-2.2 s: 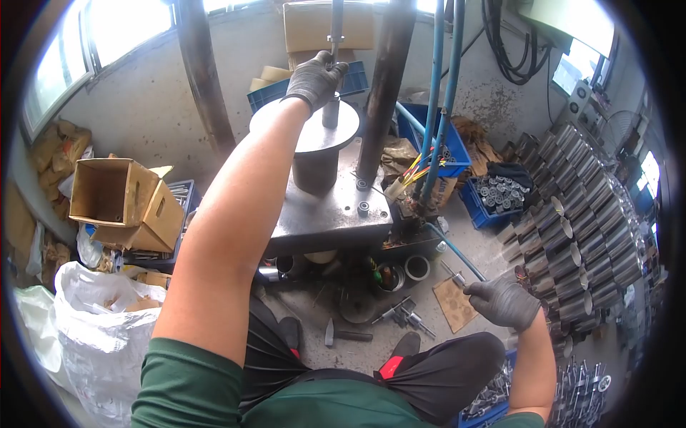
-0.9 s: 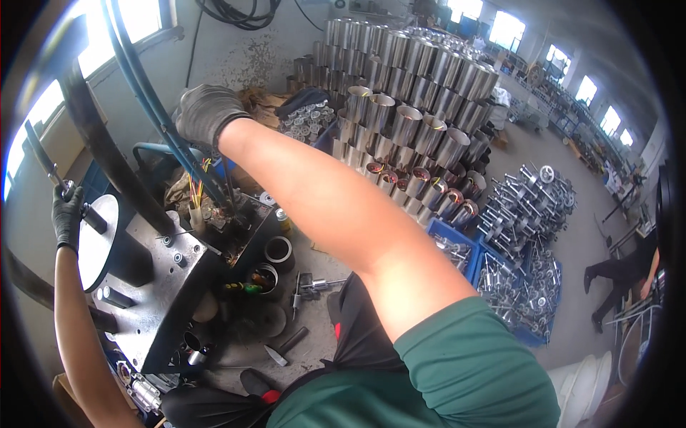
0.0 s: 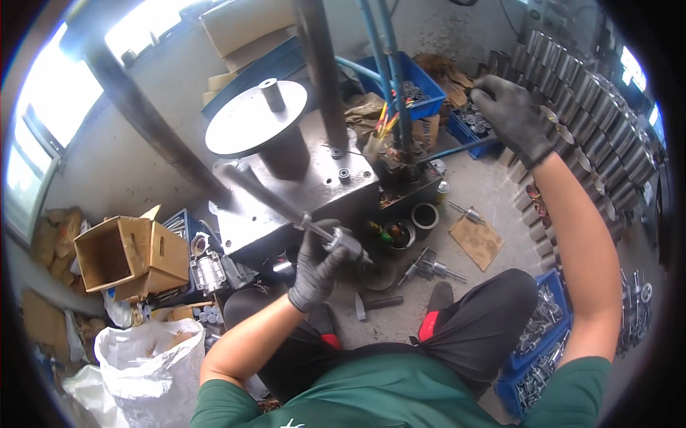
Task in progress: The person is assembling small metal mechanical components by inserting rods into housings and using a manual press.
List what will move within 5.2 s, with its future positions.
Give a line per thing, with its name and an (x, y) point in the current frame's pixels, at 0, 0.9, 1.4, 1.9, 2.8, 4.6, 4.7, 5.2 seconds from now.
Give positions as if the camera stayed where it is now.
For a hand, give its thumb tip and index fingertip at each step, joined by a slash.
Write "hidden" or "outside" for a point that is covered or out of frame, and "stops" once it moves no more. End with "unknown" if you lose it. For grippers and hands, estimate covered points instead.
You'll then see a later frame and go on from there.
metal rotor with shaft: (343, 243) (342, 281) (485, 307) (541, 322) hidden hidden hidden hidden
metal rotor with shaft: (439, 269) (439, 269) (439, 269) (439, 269) hidden (437, 268) (438, 267) (422, 248)
blue press lever with ball knob: (469, 144) (468, 178) stops
left hand: (347, 250)/(336, 223) (345, 264)/(347, 272) (323, 255)/(318, 247) (240, 249)/(238, 246) (245, 204)/(245, 201) (319, 202)/(317, 182) (319, 202)/(318, 182) (349, 207)/(347, 193)
right hand: (477, 89)/(476, 87) (419, 263)/(427, 241) (495, 309)/(483, 287) (535, 320)/(539, 318) (435, 280)/(421, 274) (437, 266)/(450, 267) (437, 266)/(451, 265) (423, 260)/(433, 245)

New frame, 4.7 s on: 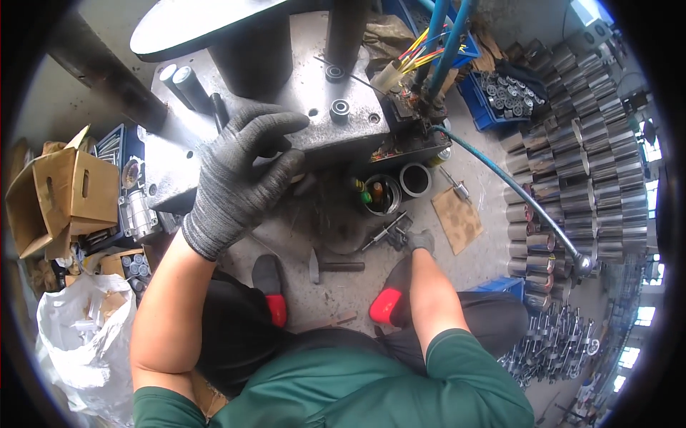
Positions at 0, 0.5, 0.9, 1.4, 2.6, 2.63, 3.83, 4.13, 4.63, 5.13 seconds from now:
metal rotor with shaft: (409, 238) (410, 225) (289, 189) (264, 188) (305, 207) (307, 208) (292, 233) (284, 233) (297, 220) (285, 250)
small ball bearing: (340, 107) (340, 107) (340, 107) (349, 107) (398, 147) (400, 148) (392, 204) (383, 215) (353, 171) (255, 184)
left hand: (295, 156)/(299, 121) (344, 176)/(346, 149) (338, 174)/(341, 165) (294, 170)/(296, 162) (328, 228)/(319, 191) (328, 229)/(320, 190) (313, 252)/(309, 223) (306, 254)/(303, 226) (329, 240)/(325, 204) (282, 220)/(289, 217)
right hand: (407, 233)/(421, 236) (402, 234)/(415, 218) (348, 207)/(342, 175) (346, 116)/(351, 109) (404, 160)/(400, 137) (404, 166)/(401, 140) (392, 226)/(390, 198) (388, 233)/(384, 207) (368, 174)/(364, 137) (337, 118)/(338, 110)

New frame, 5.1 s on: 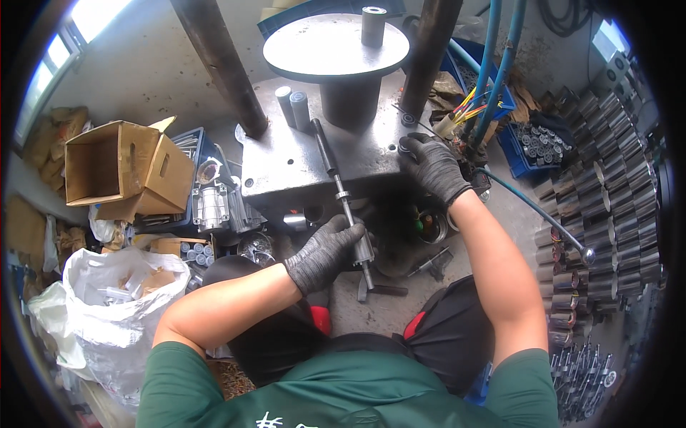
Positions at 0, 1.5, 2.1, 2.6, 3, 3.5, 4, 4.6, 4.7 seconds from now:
metal rotor with shaft: (361, 247) (349, 216) (372, 237) (359, 191) (376, 199) (367, 5) outside outside outside
dark metal sleeve tube: (324, 148) (319, 137) (332, 156) (254, 127) (274, 111) outside outside outside outside
small ball bearing: (342, 195) (330, 173) (350, 191) (300, 153) (320, 152) outside outside outside outside
small ball bearing: (403, 148) hidden (406, 190) (398, 223) (393, 220) (390, 34) (349, 7) hidden hidden
left hand: (362, 224)/(364, 225) (347, 194)/(352, 198) (377, 231)/(375, 213) (361, 196)/(344, 163) (373, 205)/(349, 151) outside outside outside outside
right hand: (407, 154)/(407, 149) (312, 155)/(305, 141) (409, 190)/(407, 173) (405, 229)/(399, 211) (408, 214)/(392, 201) (394, 253)/(383, 240) (403, 266)/(394, 254) (468, 265)/(461, 227) (514, 257)/(512, 231)

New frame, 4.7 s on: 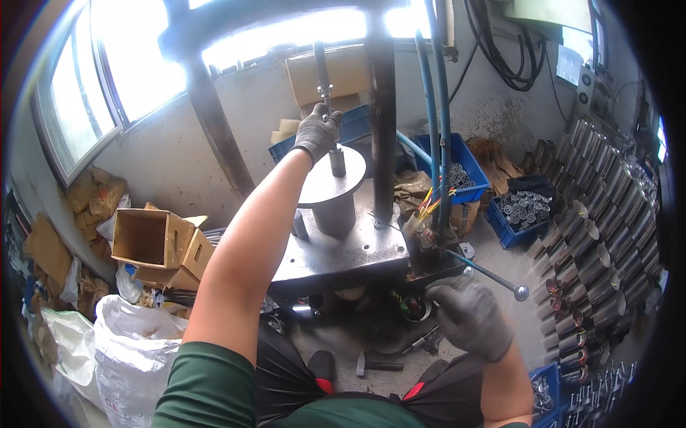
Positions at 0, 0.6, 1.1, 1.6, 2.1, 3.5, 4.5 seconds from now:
dark metal sleeve tube: (322, 64) (330, 64) (331, 64) (330, 66) (331, 68) (332, 77) hidden
blue press lever with ball knob: (487, 273) (476, 290) (478, 291) (476, 278) stops
right hand: (443, 309)/(435, 289) (481, 344)/(490, 342) (482, 344)/(491, 341) (492, 325)/(489, 317) (493, 330)/(492, 325) (492, 320)/(489, 313) (499, 319)/(493, 314)

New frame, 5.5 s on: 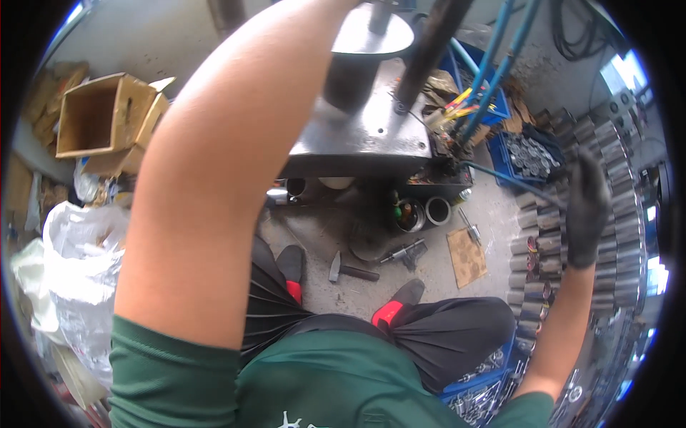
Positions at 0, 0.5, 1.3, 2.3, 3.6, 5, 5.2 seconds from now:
metal rotor with shaft: hidden hidden (370, 186) (365, 261) (349, 254) (395, 206) (385, 202)
metal rotor with shaft: (474, 232) (474, 232) (474, 232) (474, 232) (472, 233) (455, 227) (440, 216)
dark metal sleeve tube: hidden hidden (294, 93) (308, 118) stops
blue press lever with ball knob: (525, 186) (526, 147) (529, 171) (515, 208) stops
small ball bearing: hidden hidden (328, 135) (373, 217) (378, 248) (393, 153) (387, 145)
small ball bearing: hidden hidden (386, 213) (360, 285) hidden (396, 239) (383, 237)
left hand: outside outside (369, 177)/(366, 155) (367, 245)/(365, 238) (362, 261)/(356, 248) (392, 214)/(400, 188) (385, 200)/(398, 177)
right hand: (575, 169)/(577, 155) (559, 64)/(574, 64) (573, 119)/(565, 133) (406, 241)/(374, 244) (475, 247)/(480, 244) (465, 239)/(455, 209) (455, 233)/(437, 184)

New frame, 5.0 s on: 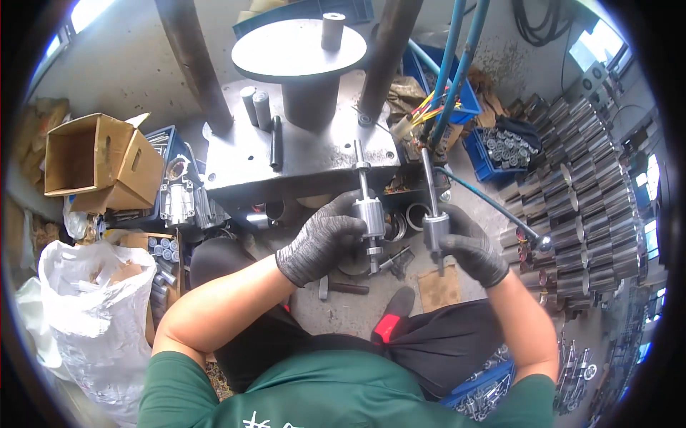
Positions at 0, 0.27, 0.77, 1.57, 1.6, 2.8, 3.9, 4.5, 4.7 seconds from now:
metal rotor with shaft: (370, 218) (356, 216) (351, 212) (356, 217) (356, 217) (357, 219) (357, 225) (363, 239) (360, 239)
metal rotor with shaft: (436, 231) (411, 223) (382, 211) (382, 215) (382, 215) (381, 219) (383, 226) (390, 244) (396, 251)
small ball bearing: (361, 166) (351, 159) (350, 154) (362, 159) (362, 159) (363, 160) (364, 170) (374, 189) (375, 189)
small ball bearing: (374, 251) (358, 251) (350, 245) (350, 248) (351, 248) (350, 247) (350, 253) (355, 266) (351, 266)
left hand: (366, 227)/(373, 200) (353, 214)/(368, 189) (347, 206)/(362, 189) (358, 217)/(366, 191) (358, 218)/(366, 192) (359, 222)/(366, 188) (360, 226)/(367, 200) (366, 238)/(372, 218) (362, 236)/(374, 219)
right hand: (446, 242)/(434, 213) (430, 238)/(409, 191) (400, 228)/(387, 188) (399, 231)/(387, 193) (398, 232)/(386, 194) (400, 233)/(388, 195) (385, 247)/(382, 203) (397, 267)/(382, 225) (404, 264)/(388, 230)

